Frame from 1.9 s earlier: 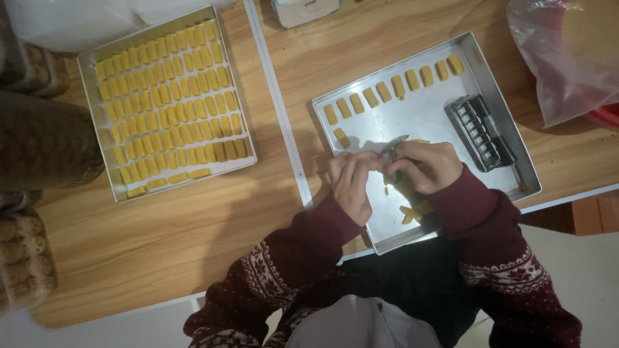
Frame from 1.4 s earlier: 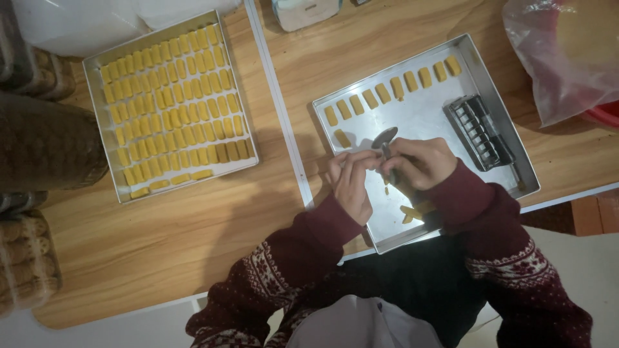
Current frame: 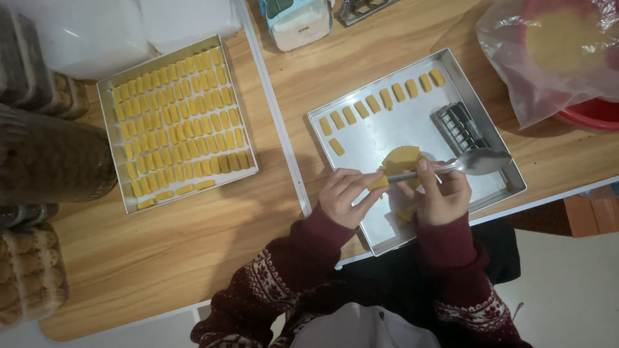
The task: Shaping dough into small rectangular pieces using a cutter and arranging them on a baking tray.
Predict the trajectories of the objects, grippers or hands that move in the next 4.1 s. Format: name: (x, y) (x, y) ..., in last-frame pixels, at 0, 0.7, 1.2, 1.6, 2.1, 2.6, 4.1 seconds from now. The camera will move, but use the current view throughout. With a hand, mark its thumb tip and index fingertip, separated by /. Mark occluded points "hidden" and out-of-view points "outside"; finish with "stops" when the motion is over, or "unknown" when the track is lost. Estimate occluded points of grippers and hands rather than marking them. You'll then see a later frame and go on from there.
metal spoon: (447, 168) (444, 171) (449, 169) (441, 165) (433, 156) (416, 160) (472, 184)
rectangular yellow dough piece: (378, 182) (380, 189) (386, 191) (384, 197) (392, 205) (393, 215) (387, 185)
left hand: (386, 190)/(382, 174) (390, 193)/(392, 181) (391, 198)/(389, 183) (403, 215)/(396, 174) (396, 228)/(401, 188) (393, 243)/(405, 193) (401, 193)/(392, 177)
right hand: (418, 159)/(420, 162) (416, 165)/(421, 168) (426, 165)/(428, 169) (422, 165)/(428, 171) (415, 163)/(416, 168) (405, 170)/(409, 176) (449, 174)/(455, 189)

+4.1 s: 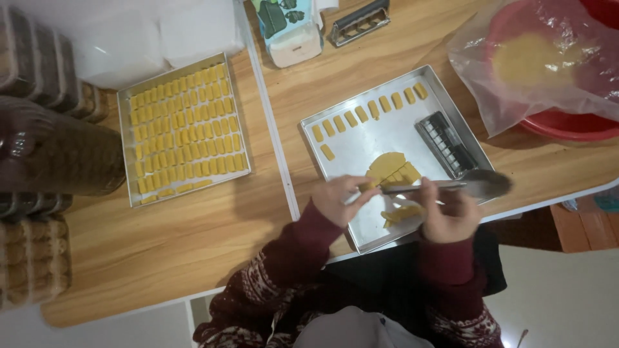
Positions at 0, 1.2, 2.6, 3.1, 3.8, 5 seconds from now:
metal spoon: (445, 186) (478, 195) (484, 184) (472, 166) (422, 159) (397, 171)
rectangular yellow dough piece: (368, 186) (339, 152) (340, 146) stops
left hand: (379, 193)/(373, 179) (339, 142)/(334, 143) (345, 160)/(337, 139) (346, 153)/(329, 155) (361, 179)/(356, 168) (367, 186)/(367, 179)
right hand: (424, 176)/(430, 191) (458, 181)/(458, 190) (455, 182)/(456, 183) (442, 165)/(442, 166) (399, 163)/(404, 167) (391, 173)/(383, 174)

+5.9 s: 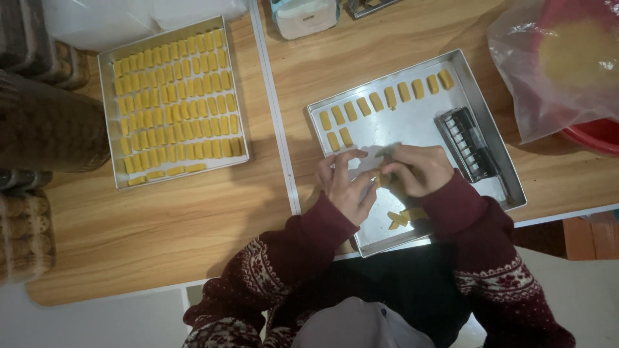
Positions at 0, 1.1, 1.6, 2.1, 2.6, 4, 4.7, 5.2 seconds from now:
metal spoon: (389, 161) (378, 151) (397, 138) (447, 141) (500, 149) (481, 182) (478, 181) (479, 175)
rectangular yellow dough piece: hidden hidden hidden (401, 190) (417, 189) (418, 178) (408, 187) (413, 186)
left hand: (371, 184)/(374, 177) (374, 183)/(376, 176) (396, 203)/(381, 184) (403, 198)/(399, 192) (418, 190)/(415, 179) (422, 190)/(420, 176) (424, 197)/(424, 182) (418, 197)/(418, 182)
right hand: (381, 162)/(387, 172) (372, 159)/(382, 166) (389, 147)/(403, 153) (429, 147)/(443, 161) (481, 147)/(476, 157) (450, 169)/(453, 174) (451, 171)/(449, 175) (457, 170)/(457, 169)

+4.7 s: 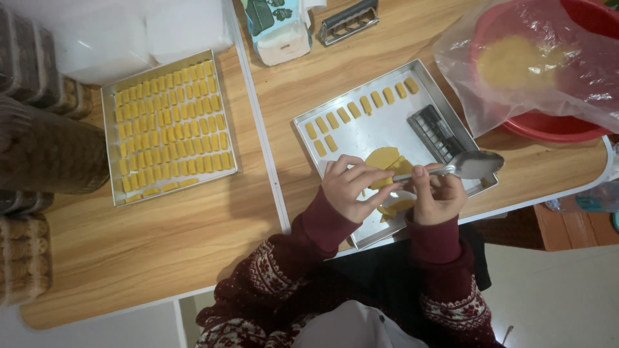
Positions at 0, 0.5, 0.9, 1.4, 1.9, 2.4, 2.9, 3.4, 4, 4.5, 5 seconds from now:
metal spoon: (442, 171) (444, 168) (442, 167) (436, 168) (430, 163) (416, 165) (435, 167) (468, 174) (466, 178) (467, 178) (479, 183)
rectangular yellow dough piece: (382, 182) (388, 181) (386, 182) (377, 185) (378, 191) (382, 206) (381, 188) (361, 164) (342, 140) (341, 141) (334, 142)
left hand: (396, 189)/(393, 174) (391, 190)/(389, 175) (395, 192)/(391, 172) (393, 192)/(392, 181) (401, 207)/(396, 185) (391, 228)/(395, 201) (388, 199)/(383, 181) (367, 172)/(367, 157) (344, 146)/(347, 139) (342, 146)/(347, 139) (344, 140)/(348, 125)
right hand: (418, 165)/(418, 169) (424, 165)/(426, 165) (424, 162)/(425, 164) (411, 162)/(412, 165) (405, 163)/(408, 169) (402, 169)/(401, 170) (412, 165)/(416, 167) (454, 166)/(454, 166) (452, 171)/(451, 172) (448, 172)/(446, 174) (471, 174)/(465, 179)

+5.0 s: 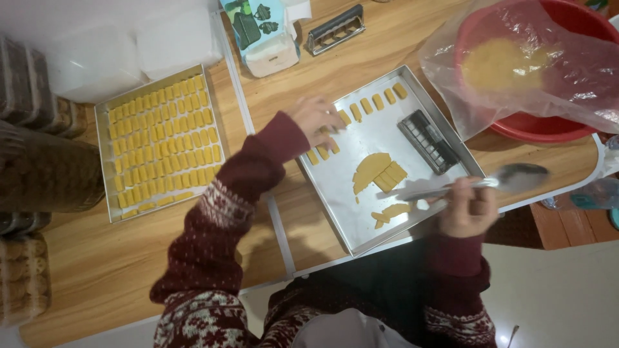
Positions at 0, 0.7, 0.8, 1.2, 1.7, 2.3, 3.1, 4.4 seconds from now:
metal spoon: (471, 186) (490, 176) (463, 172) (377, 165) (368, 174) (366, 176) (359, 176) (343, 164)
partly filled metal baking tray: (385, 159) (375, 164) (368, 168) stops
left hand: (336, 148)/(339, 133) (302, 173)/(295, 168) (294, 174)/(289, 167) (306, 174)/(296, 162) (343, 203)/(336, 185) (341, 198)/(337, 187) (340, 196)/(338, 186) (336, 196)/(336, 186)
right hand: (463, 177)/(457, 182) (455, 177)/(442, 174) (425, 184)/(422, 173) (356, 178)/(355, 181) (361, 181)/(357, 184) (361, 183)/(357, 185) (351, 180)/(355, 186) (340, 177)/(350, 186)

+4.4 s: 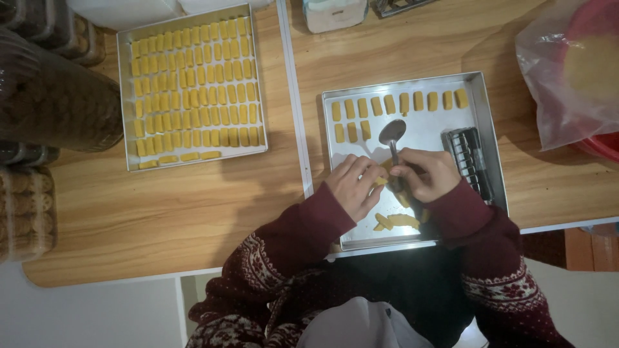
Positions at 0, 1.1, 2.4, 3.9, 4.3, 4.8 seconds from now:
metal spoon: (395, 152) (476, 171) (497, 199) (474, 186) (467, 186) (483, 189)
rectangular yellow dough piece: hidden (413, 200) (428, 194) (431, 231) (430, 236) (431, 221)
left hand: (380, 185)/(384, 176) (422, 215)/(411, 205) (433, 209)/(440, 194) (431, 254)/(454, 220) (438, 264)/(458, 233) (430, 244)/(444, 212)
right hand: (388, 166)/(398, 177) (450, 181)/(450, 184) (471, 192)/(472, 193) (459, 194)/(452, 194) (456, 193)/(449, 195) (471, 192)/(465, 191)

